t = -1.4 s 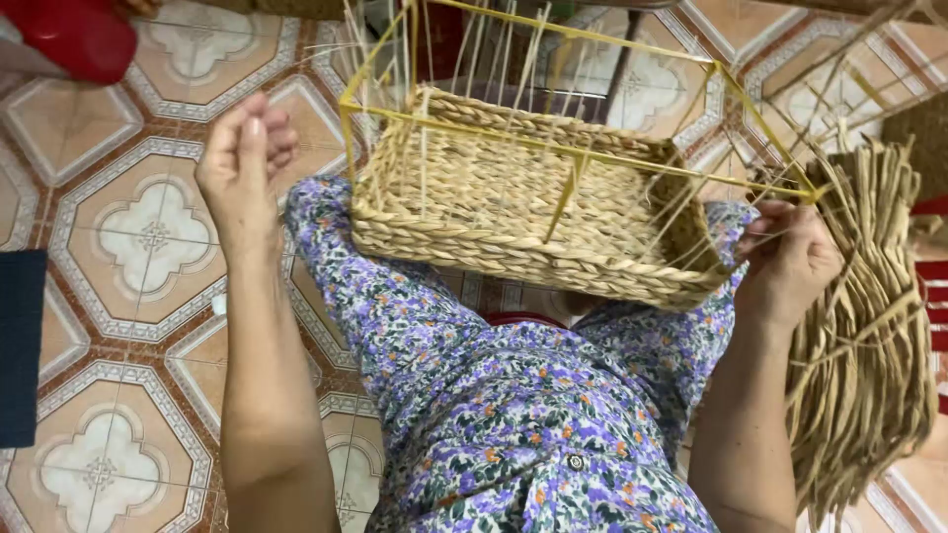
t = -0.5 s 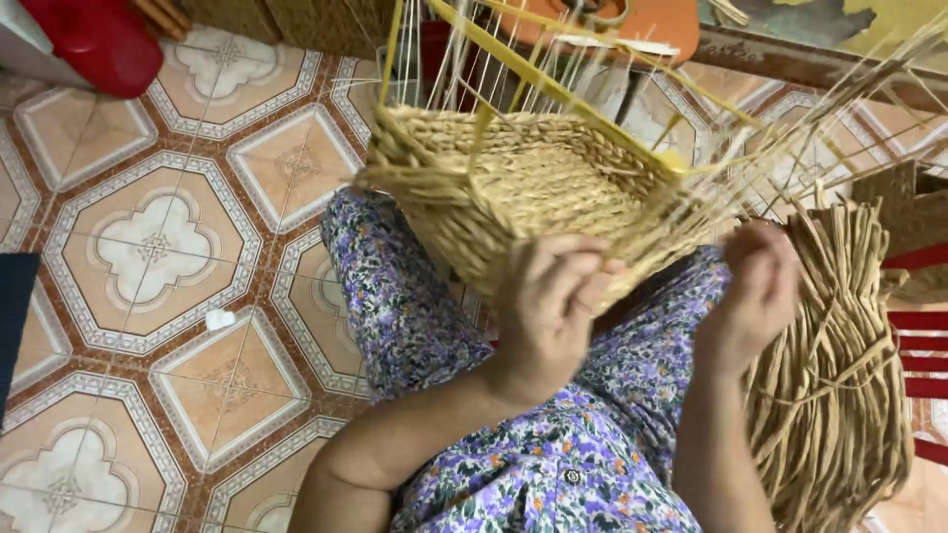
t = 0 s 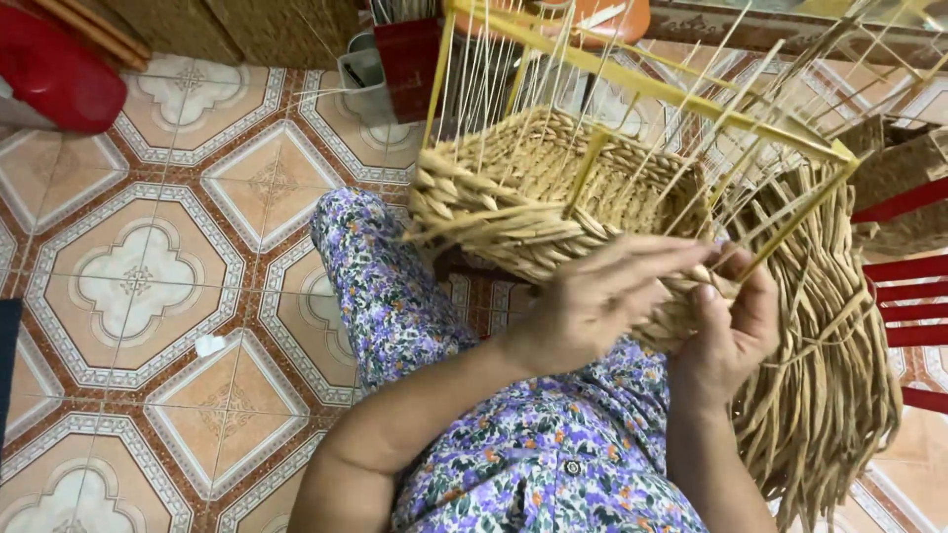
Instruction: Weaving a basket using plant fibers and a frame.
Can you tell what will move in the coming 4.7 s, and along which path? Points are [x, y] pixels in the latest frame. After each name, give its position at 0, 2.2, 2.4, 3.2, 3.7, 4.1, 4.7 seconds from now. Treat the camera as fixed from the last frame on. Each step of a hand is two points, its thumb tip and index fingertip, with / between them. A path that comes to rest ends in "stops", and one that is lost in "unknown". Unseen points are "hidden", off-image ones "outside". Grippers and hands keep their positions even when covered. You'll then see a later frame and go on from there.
partly woven basket with yellow frame: [585, 200] hidden [643, 256] [565, 255] [568, 255] [562, 256] [553, 250]
left hand: [662, 294]/[687, 263] [523, 236]/[512, 214] [503, 242]/[494, 224] [345, 318]/[345, 306] [503, 300]/[493, 296] [424, 266]/[411, 240] [445, 262]/[443, 252]

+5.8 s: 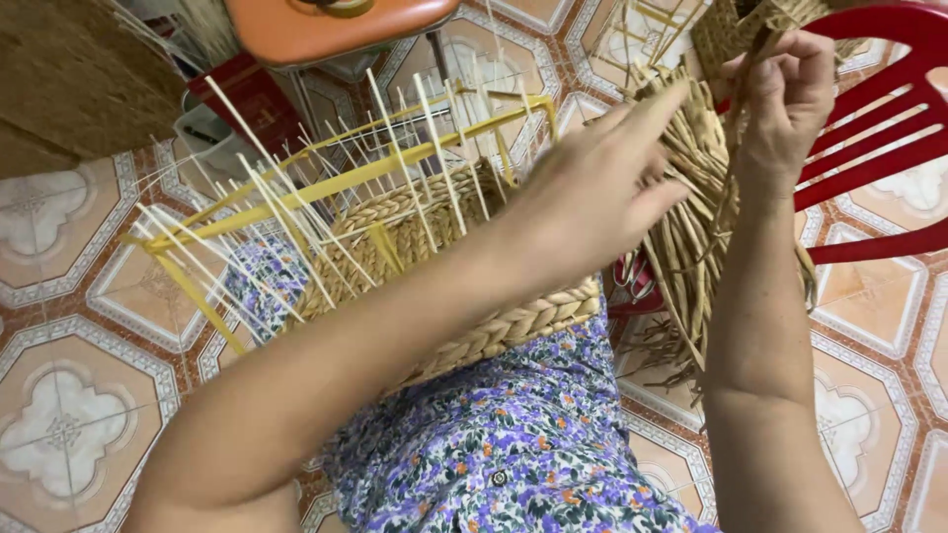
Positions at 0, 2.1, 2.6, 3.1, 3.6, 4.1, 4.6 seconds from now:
dried plant fiber strand: [738, 133] hidden [240, 428] [255, 409] [260, 407] [248, 410] [281, 357]
left hand: [682, 186]/[678, 79] outside [354, 338]/[348, 321] [377, 296]/[359, 297] [370, 292]/[371, 300] [362, 332]/[347, 312] [233, 506]/[200, 447]
right hand: [767, 58]/[770, 54] [621, 204]/[609, 201] [401, 300]/[392, 277] [401, 283]/[397, 265] [406, 277]/[397, 265] [401, 282]/[377, 254] [368, 309]/[367, 293]

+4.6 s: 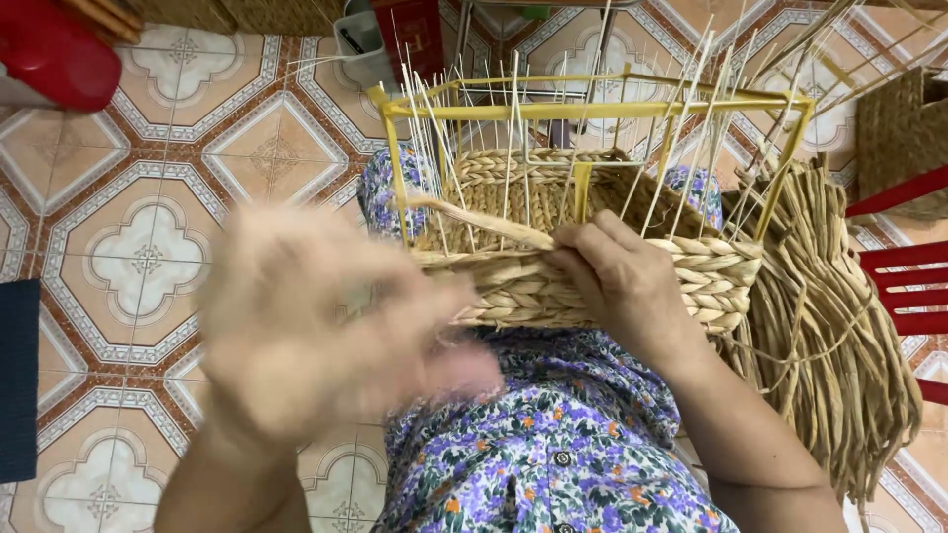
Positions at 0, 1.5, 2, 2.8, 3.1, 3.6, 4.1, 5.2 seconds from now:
dried plant fiber strand: [459, 264] [346, 292] [427, 154] [335, 293] [423, 283] [480, 270] [454, 186] [331, 328]
left hand: [510, 353]/[479, 296] [469, 272]/[476, 251] [512, 223]/[517, 228] [497, 320]/[479, 261] [445, 256]/[421, 244] [474, 270]/[466, 261] [488, 276]/[493, 277] [471, 303]/[470, 242]
right hand: [552, 254]/[561, 239] [527, 278]/[524, 238] [550, 246]/[553, 227] [528, 245]/[517, 231] [531, 240]/[540, 231] [509, 289]/[500, 242] [518, 251]/[525, 241] [521, 232]/[523, 202]

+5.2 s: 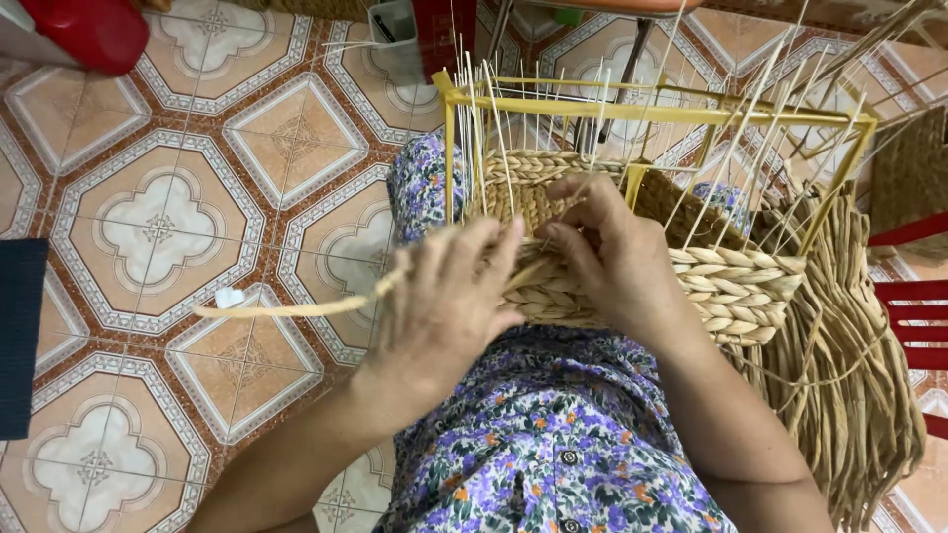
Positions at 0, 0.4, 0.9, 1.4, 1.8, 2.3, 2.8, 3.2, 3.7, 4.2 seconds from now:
partly woven basket with yellow frame: [615, 230] [611, 237] [608, 237] [606, 235] [606, 232] [602, 237] [603, 237] [602, 230] [605, 243] [644, 220]
dried plant fiber strand: [363, 301] [343, 290] [394, 162] [455, 233] [367, 263] [450, 241] [524, 101] [474, 180] [420, 266] [484, 248]
left hand: [501, 290]/[509, 229] [456, 262]/[458, 249] [493, 219]/[491, 239] [482, 251]/[462, 204] [498, 292]/[469, 242] [467, 287]/[430, 252] [466, 201]/[483, 219] [472, 242]/[453, 216] [400, 242]/[403, 235] [481, 254]/[492, 241]
right hand: [557, 225]/[562, 196] [509, 271]/[509, 233] [527, 234]/[532, 221] [508, 245]/[506, 234] [521, 225]/[529, 201] [486, 243]/[486, 234] [507, 225]/[501, 222] [485, 241]/[481, 231] [580, 225]/[569, 198] [596, 210]/[625, 154]

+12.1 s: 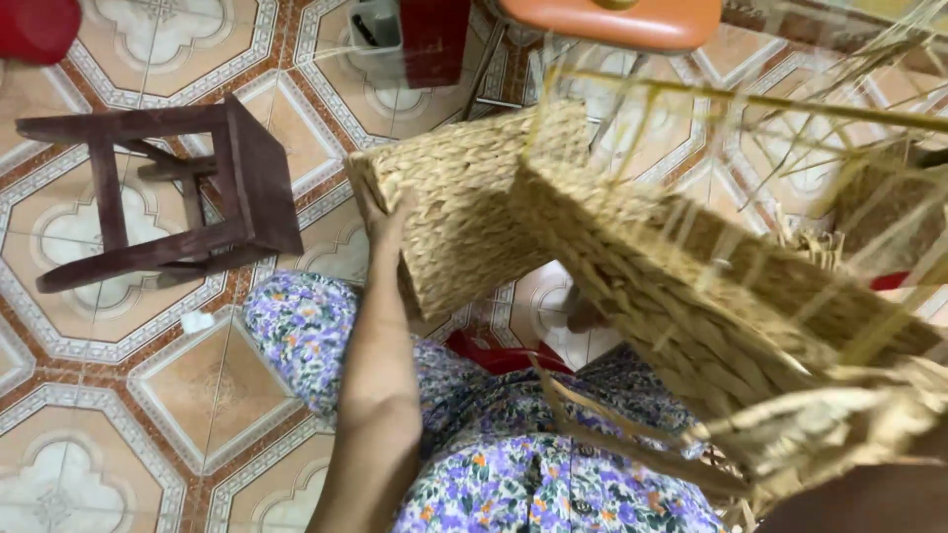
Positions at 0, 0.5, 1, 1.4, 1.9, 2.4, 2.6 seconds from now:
partly woven basket with yellow frame: hidden hidden hidden [609, 254] [627, 275] [621, 263] [636, 267]
dried plant fiber strand: hidden hidden hidden [453, 233] [409, 348] [485, 270] [475, 282]
finished woven box basket: [467, 207] [495, 229] [508, 170] [533, 147] stops
left hand: [411, 191]/[361, 173] [426, 220]/[399, 193] [467, 208]/[448, 182] [421, 207]/[407, 189] [423, 290]/[448, 264] [481, 296]/[482, 257] [459, 288]/[466, 256]

